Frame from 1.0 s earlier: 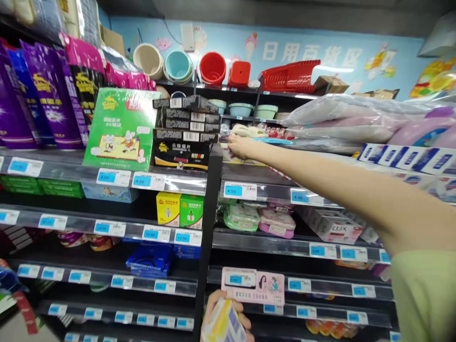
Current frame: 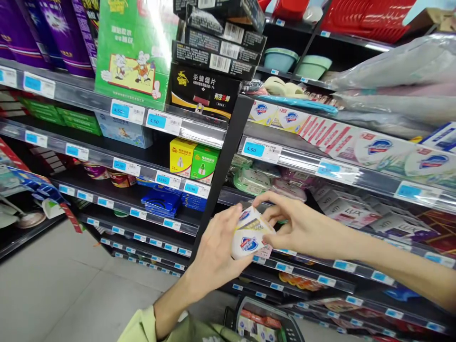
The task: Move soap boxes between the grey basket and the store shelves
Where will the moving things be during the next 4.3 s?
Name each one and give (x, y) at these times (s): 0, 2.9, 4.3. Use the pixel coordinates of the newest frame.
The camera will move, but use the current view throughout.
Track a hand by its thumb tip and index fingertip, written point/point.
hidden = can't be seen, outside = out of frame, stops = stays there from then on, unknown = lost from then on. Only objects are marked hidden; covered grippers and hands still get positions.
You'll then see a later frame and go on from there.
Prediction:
left hand: (247, 246)/(242, 207) outside/(274, 335) (272, 330)/(277, 339)
right hand: (265, 241)/(252, 209) outside (261, 337)/(256, 332)

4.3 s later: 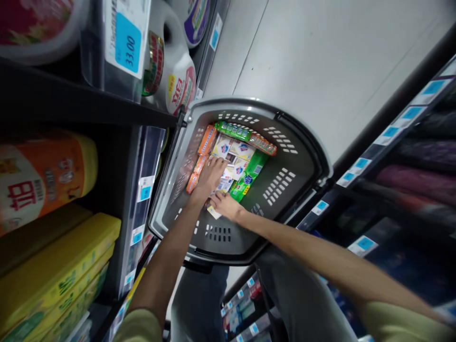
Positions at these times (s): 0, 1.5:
white and yellow soap box: (224, 182) (231, 220)
left hand: (216, 175)/(226, 165) outside/(202, 303)
right hand: (218, 203)/(213, 203) (231, 246)/(228, 206)

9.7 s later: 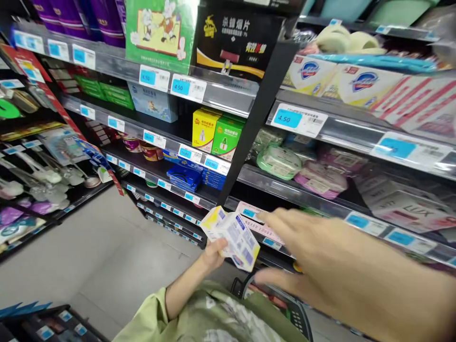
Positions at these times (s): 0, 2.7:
white and yellow soap box: (239, 241) (226, 251)
left hand: (226, 239)/(230, 216) (225, 254)/(242, 235)
right hand: (254, 283)/(248, 225) (340, 21)/(343, 21)

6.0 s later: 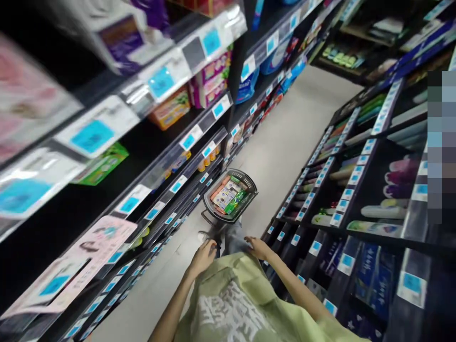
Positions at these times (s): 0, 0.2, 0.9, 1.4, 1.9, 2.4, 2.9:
left hand: (214, 249)/(217, 247) (220, 231)/(223, 229) (230, 205)/(230, 201) (233, 204)/(228, 199) (231, 203)/(227, 198) (222, 207)/(224, 205) (224, 207)/(228, 204)

